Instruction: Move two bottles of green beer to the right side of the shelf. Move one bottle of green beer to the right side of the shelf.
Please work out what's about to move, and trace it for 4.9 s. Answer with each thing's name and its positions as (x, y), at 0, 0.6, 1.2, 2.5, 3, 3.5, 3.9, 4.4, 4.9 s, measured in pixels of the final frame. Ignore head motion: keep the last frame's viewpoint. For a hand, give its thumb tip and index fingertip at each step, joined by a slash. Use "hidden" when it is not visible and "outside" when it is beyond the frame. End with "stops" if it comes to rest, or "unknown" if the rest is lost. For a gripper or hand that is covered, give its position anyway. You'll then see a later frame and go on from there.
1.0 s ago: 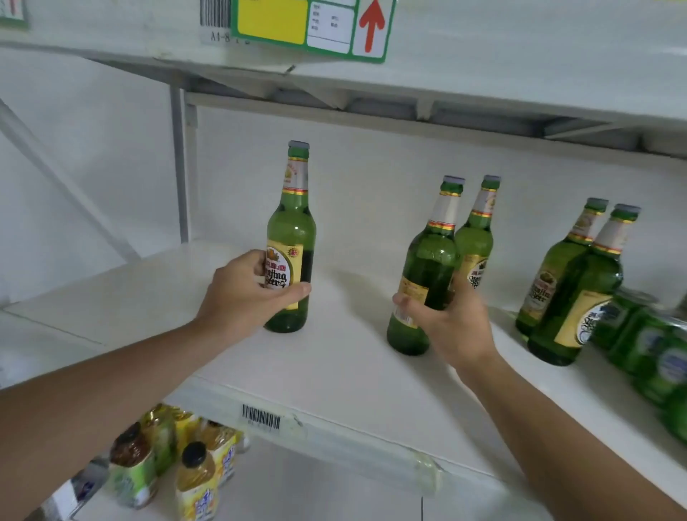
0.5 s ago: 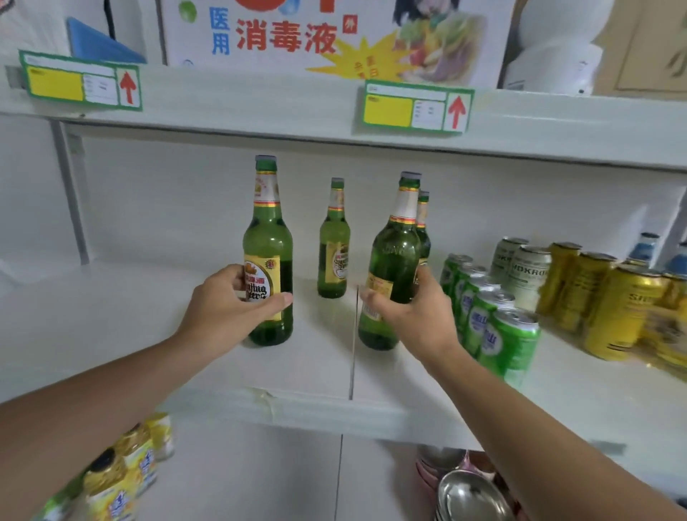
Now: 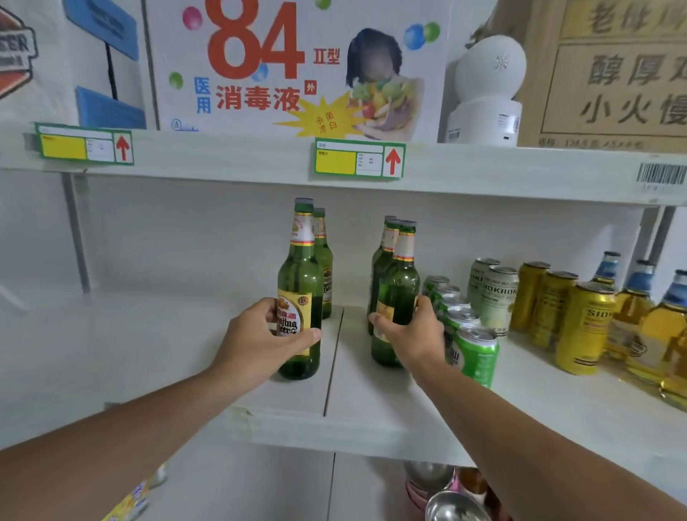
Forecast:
green beer bottle: (301, 294) (320, 304) (374, 309) (388, 300) stops
green beer bottle: (397, 298) (388, 294) (389, 284) stops
green beer bottle: (322, 265) (322, 265) (322, 265) (322, 265) (322, 265) (322, 265) (322, 265) (318, 267) (290, 278)
left hand: (319, 331)/(297, 311) (335, 343)/(317, 321) (390, 347)/(368, 325) (180, 433)/(172, 392) (100, 418)/(109, 381) (183, 319)/(187, 300) (210, 295)/(215, 282) (189, 292)/(192, 281) (178, 306)/(183, 290)
right hand: (372, 315)/(399, 304) (365, 314)/(393, 302) (402, 373)/(398, 370) (381, 440)/(372, 407) (277, 406)/(283, 380) (286, 322)/(296, 314) (299, 280)/(333, 265) (298, 275)/(329, 271) (263, 288)/(296, 280)

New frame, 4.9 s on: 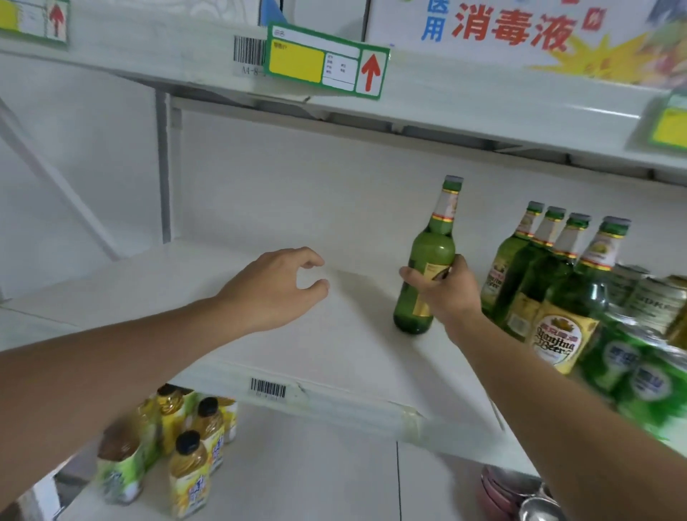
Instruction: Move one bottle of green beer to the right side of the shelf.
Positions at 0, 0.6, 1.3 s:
green beer bottle: (429, 260) (522, 316) (621, 350)
left hand: (328, 279)/(323, 260) (361, 336)/(359, 310) (522, 381)/(502, 370)
right hand: (402, 268)/(433, 264) (475, 328)/(516, 322) (588, 365)/(617, 357)

